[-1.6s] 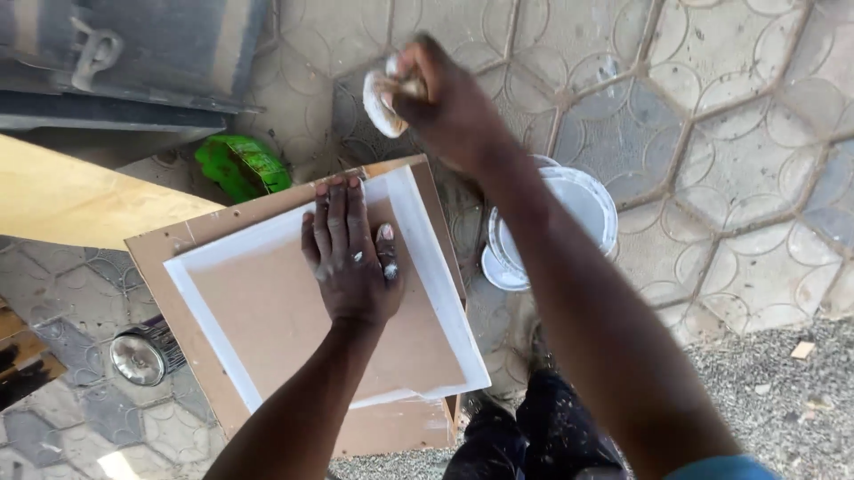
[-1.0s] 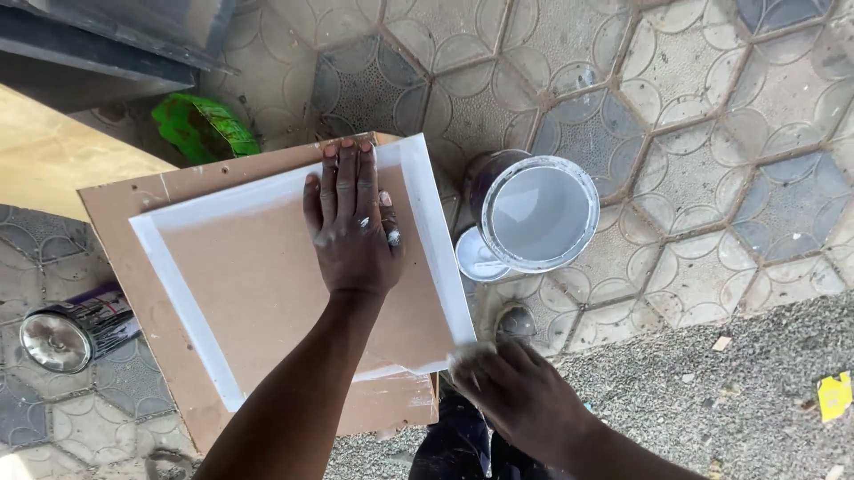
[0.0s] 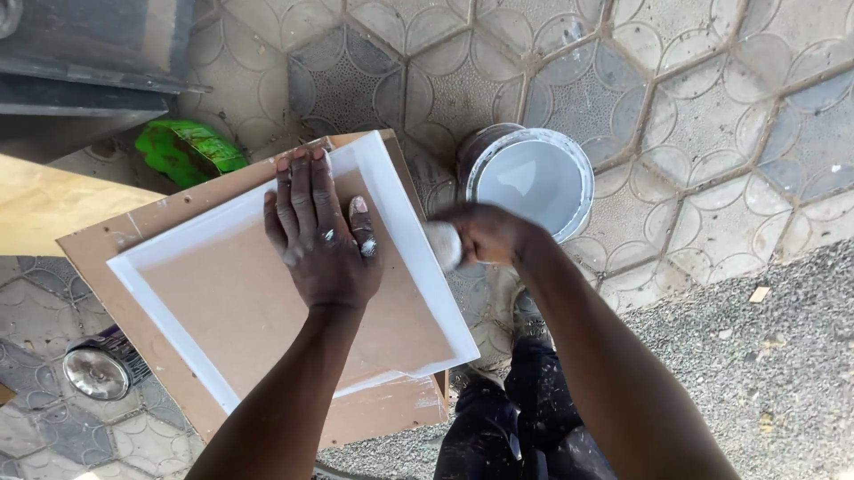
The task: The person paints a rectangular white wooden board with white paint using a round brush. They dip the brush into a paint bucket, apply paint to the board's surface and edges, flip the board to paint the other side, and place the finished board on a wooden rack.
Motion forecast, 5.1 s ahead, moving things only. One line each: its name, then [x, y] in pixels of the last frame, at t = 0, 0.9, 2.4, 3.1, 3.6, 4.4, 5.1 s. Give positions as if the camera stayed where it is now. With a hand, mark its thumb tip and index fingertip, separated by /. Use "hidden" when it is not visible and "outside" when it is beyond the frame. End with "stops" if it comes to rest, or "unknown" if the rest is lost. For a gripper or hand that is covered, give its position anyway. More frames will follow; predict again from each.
round paint brush: [447, 245] [395, 144] [490, 335] [480, 286] [435, 144] [513, 324] [288, 107]
rectangular board with white-painted border: [296, 284] [296, 284] [296, 284] [296, 284] [296, 284] [296, 284] [313, 292]
left hand: [356, 200]/[319, 154] [360, 201]/[320, 160] [355, 212]/[316, 167] [341, 211]/[302, 165] [356, 212]/[313, 166] [355, 214]/[309, 169] [253, 349]/[218, 373]
right hand: [429, 229]/[423, 236] [403, 125]/[398, 128] [493, 325]/[480, 329] [499, 280]/[492, 264] [439, 139]/[427, 140] [508, 301]/[505, 288] [305, 132]/[298, 75]

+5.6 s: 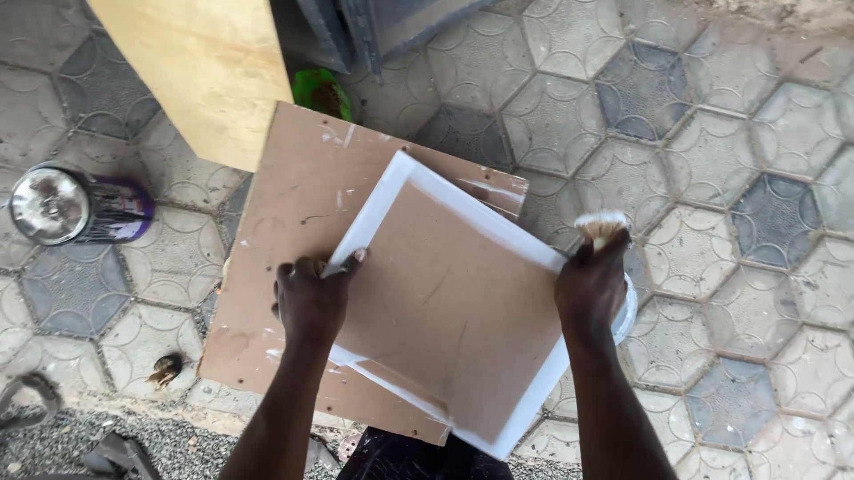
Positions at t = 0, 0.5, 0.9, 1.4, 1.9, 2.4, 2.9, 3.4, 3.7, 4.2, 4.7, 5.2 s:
round paint brush: [602, 232] [555, 352] [553, 394] [558, 365] [587, 320] [599, 291] [602, 225] [593, 271] [594, 275] [594, 275] [591, 280] [570, 298]
rectangular board with white-painted border: [450, 301] [441, 276] [443, 326] [447, 328] [464, 300] [475, 274] [457, 229] [455, 260] [462, 278] [461, 278] [458, 278] [447, 278]
left hand: [366, 253]/[326, 267] [494, 160]/[442, 128] [478, 217]/[434, 186] [402, 285]/[360, 257] [327, 410]/[355, 403] [398, 377]/[417, 414] [353, 245]/[354, 250] [350, 270]/[354, 275] [363, 293]/[366, 290] [356, 313]/[347, 288] [357, 298]/[349, 291] [370, 276]/[371, 269]
right hand: [586, 240]/[621, 230] [545, 364]/[549, 359] [544, 403]/[551, 395] [551, 375]/[545, 380] [580, 322]/[579, 331] [588, 290]/[595, 291] [592, 235]/[604, 234] [587, 280]/[600, 278] [584, 282]/[597, 280] [583, 287]/[597, 284] [584, 287]/[588, 300] [560, 309]/[569, 296]

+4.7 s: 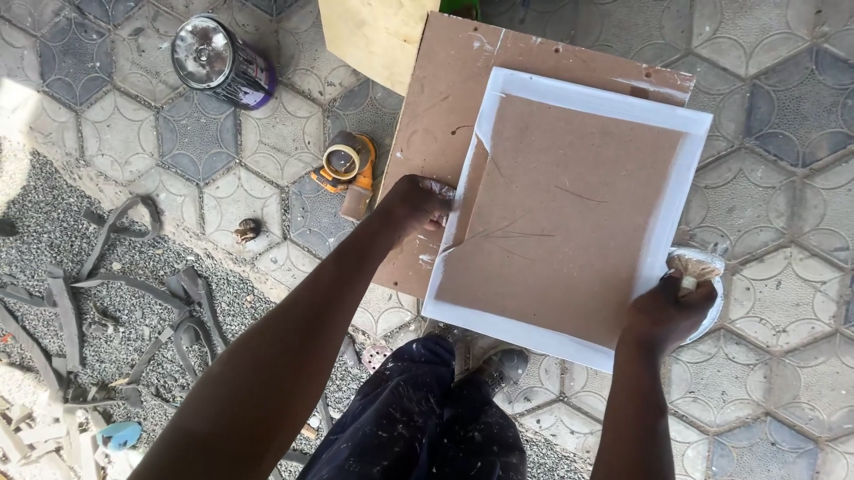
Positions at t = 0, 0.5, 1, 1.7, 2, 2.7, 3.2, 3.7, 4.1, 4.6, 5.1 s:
round paint brush: [693, 269] [658, 283] [664, 291] [655, 276] [644, 286] [637, 289] [620, 350] [632, 337] [593, 381] [655, 198] [714, 148]
rectangular board with white-painted border: [563, 219] [543, 221] [539, 209] stops
left hand: [459, 207]/[450, 201] [489, 183]/[489, 180] [624, 189]/[610, 133] [628, 188]/[616, 128] [623, 190]/[610, 130] [631, 190]/[611, 133] [638, 194]/[623, 139] [656, 196]/[635, 144] [644, 195]/[626, 144] [626, 196]/[617, 140] [643, 192]/[627, 138]
right hand: [681, 273]/[681, 288] [645, 289]/[656, 282] [665, 291]/[672, 281] [653, 274]/[643, 272] [657, 291]/[649, 293] [655, 292]/[645, 296] [628, 357]/[630, 347] [639, 336]/[642, 353] [600, 394]/[600, 386] [666, 205]/[666, 202] [732, 146]/[715, 159]

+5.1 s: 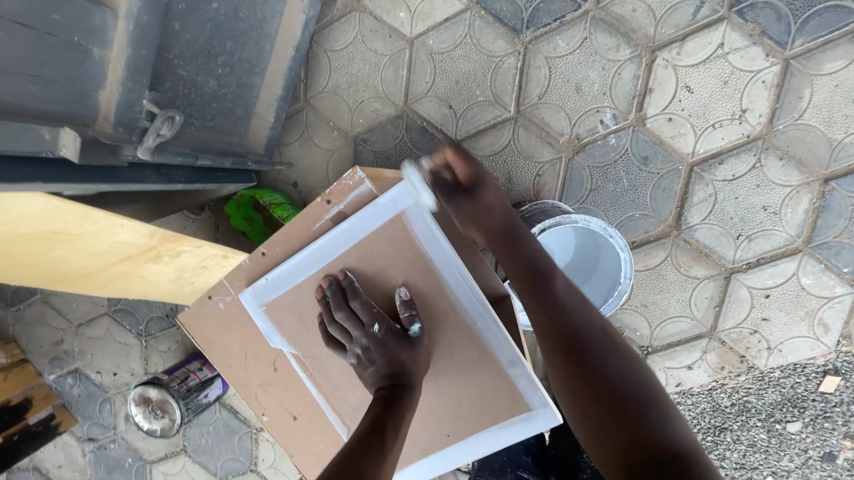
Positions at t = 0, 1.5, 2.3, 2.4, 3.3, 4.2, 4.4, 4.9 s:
round paint brush: [423, 181] [499, 302] [536, 405] [500, 373] [446, 204] [586, 436] [556, 381] [418, 164]
right hand: [429, 170]/[437, 182] [509, 295]/[507, 296] [554, 436]/[528, 422] [520, 385]/[489, 376] [437, 215]/[419, 198] [581, 417]/[567, 422] [561, 370]/[556, 366] [429, 158]/[426, 164]

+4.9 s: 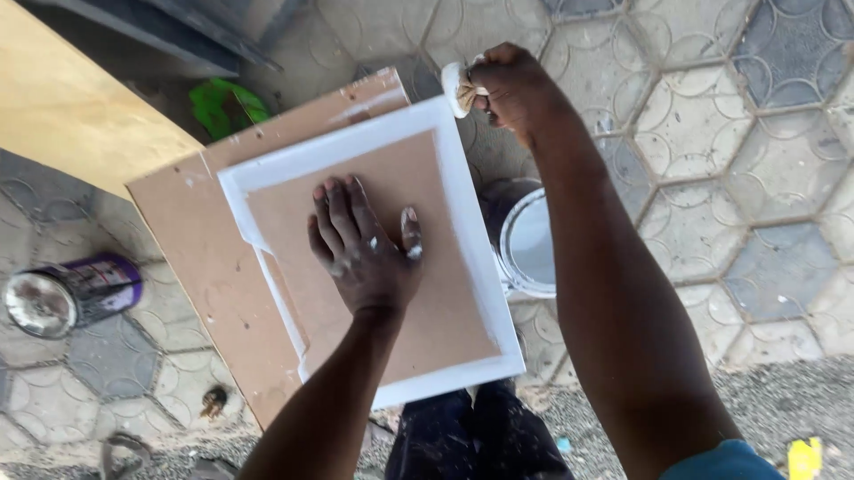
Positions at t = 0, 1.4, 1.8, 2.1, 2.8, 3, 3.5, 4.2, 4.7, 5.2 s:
round paint brush: [462, 89] [531, 204] [528, 206] [548, 203] [570, 293] [591, 265] [577, 288] [545, 239] [545, 218] [535, 240]
rectangular board with white-painted border: [376, 256] [399, 264] [386, 271] [406, 278] [434, 290] [420, 290] [429, 290] [357, 273] [346, 271] [347, 273]
left hand: [407, 210]/[349, 180] [291, 264]/[273, 281] [281, 276]/[278, 283] [299, 259]/[281, 280] [328, 227]/[314, 233] [331, 246]/[327, 235] [326, 220]/[333, 223] [415, 148]/[408, 143] [412, 148]/[412, 162] [406, 142]/[397, 149]
right hand: [476, 85]/[468, 92] [544, 209]/[540, 207] [542, 212]/[539, 221] [562, 214]/[556, 221] [574, 302]/[568, 305] [592, 276]/[578, 264] [585, 289]/[571, 282] [539, 235]/[549, 228] [548, 216]/[542, 219] [542, 237]/[538, 238]

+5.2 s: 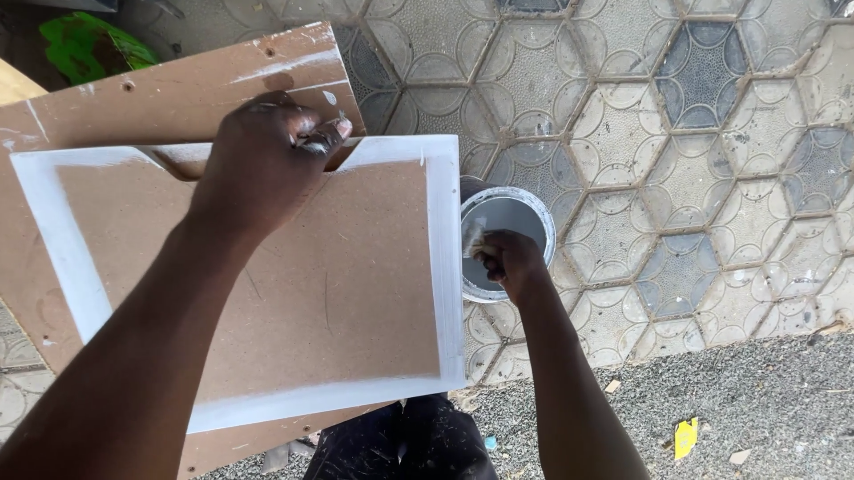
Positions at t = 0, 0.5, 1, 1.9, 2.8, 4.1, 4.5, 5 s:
round paint brush: [476, 241] [478, 241] [468, 250] [483, 360] [485, 396] [472, 345] [464, 166] [445, 260]
rectangular board with white-painted border: [256, 280] [253, 277] [268, 272] [277, 277] stops
left hand: [338, 121]/[327, 129] [344, 131]/[327, 137] [344, 174]/[335, 157] [388, 211]/[327, 180] [393, 203]/[335, 172] [365, 196]/[304, 162] [364, 196]/[307, 163] [362, 203]/[300, 168]
right hand: [484, 238]/[480, 239] [500, 246]/[494, 248] [482, 249]/[481, 255] [493, 367]/[504, 356] [497, 403]/[501, 394] [480, 333]/[490, 351] [467, 166]/[464, 184] [479, 268]/[451, 249]

